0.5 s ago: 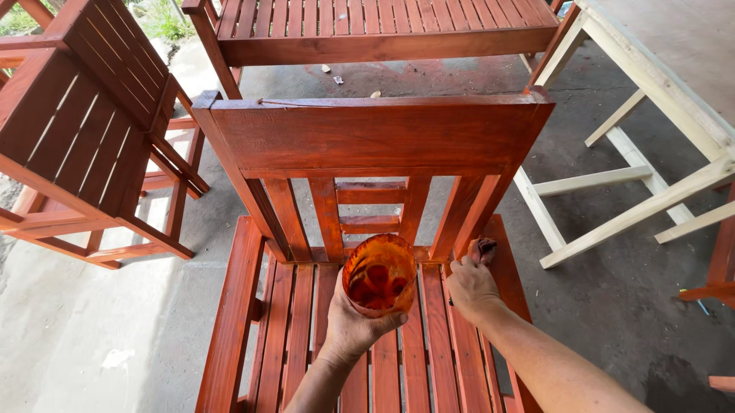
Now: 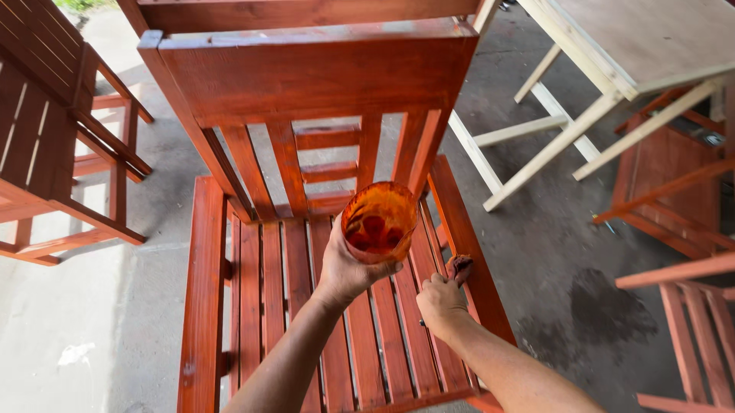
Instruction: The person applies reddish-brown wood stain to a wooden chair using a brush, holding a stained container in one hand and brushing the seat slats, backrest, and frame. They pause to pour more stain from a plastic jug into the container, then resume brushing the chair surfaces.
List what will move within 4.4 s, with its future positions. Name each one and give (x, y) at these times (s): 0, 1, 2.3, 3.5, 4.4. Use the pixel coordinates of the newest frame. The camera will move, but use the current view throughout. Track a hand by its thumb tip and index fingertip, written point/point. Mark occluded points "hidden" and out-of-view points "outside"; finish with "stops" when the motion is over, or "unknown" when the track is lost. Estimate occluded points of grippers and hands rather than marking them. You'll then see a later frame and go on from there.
orange-stained plastic container: (379, 224) (424, 279) (327, 233) (300, 228) (279, 239)
paintbrush with black and yellow handle: (452, 278) outside (419, 213) (416, 185) (370, 219)
left hand: (403, 261)/(368, 207) (444, 330)/(415, 258) (354, 252)/(320, 226) (331, 247)/(298, 223) (309, 260)/(270, 233)
right hand: (433, 315)/(434, 304) outside (422, 226)/(416, 231) (413, 192)/(412, 193) (371, 226)/(369, 226)

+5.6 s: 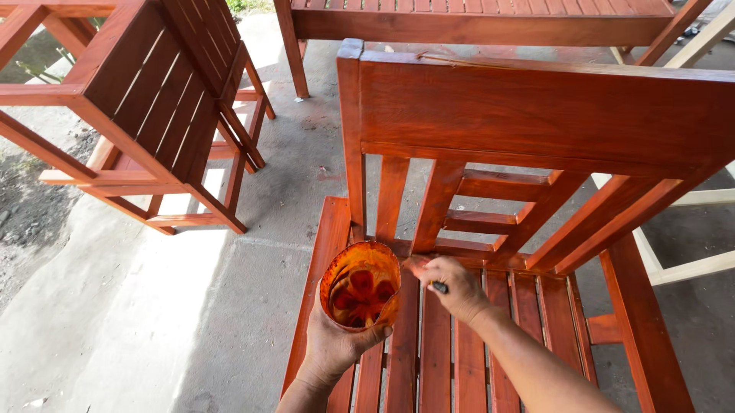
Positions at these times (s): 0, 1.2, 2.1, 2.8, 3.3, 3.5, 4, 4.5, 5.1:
orange-stained plastic container: (361, 287) (320, 262) (333, 289) (314, 281) (300, 285) (310, 279) (335, 277) (353, 284) (359, 292)
paintbrush with black and yellow handle: (425, 274) (383, 282) outside (374, 347) (378, 267) (380, 309) (405, 289) outside outside
left hand: (390, 327)/(355, 278) (356, 303)/(308, 254) (366, 334)/(322, 279) (349, 325)/(309, 276) (333, 324)/(297, 281) (342, 316)/(302, 271) (365, 316)/(323, 267) (387, 328)/(341, 278) (393, 335)/(355, 285)
right hand: (426, 285)/(424, 282) (378, 281)/(378, 282) outside (371, 349)/(373, 343) (375, 265)/(375, 271) (374, 312)/(377, 315) (406, 290)/(401, 293) outside outside

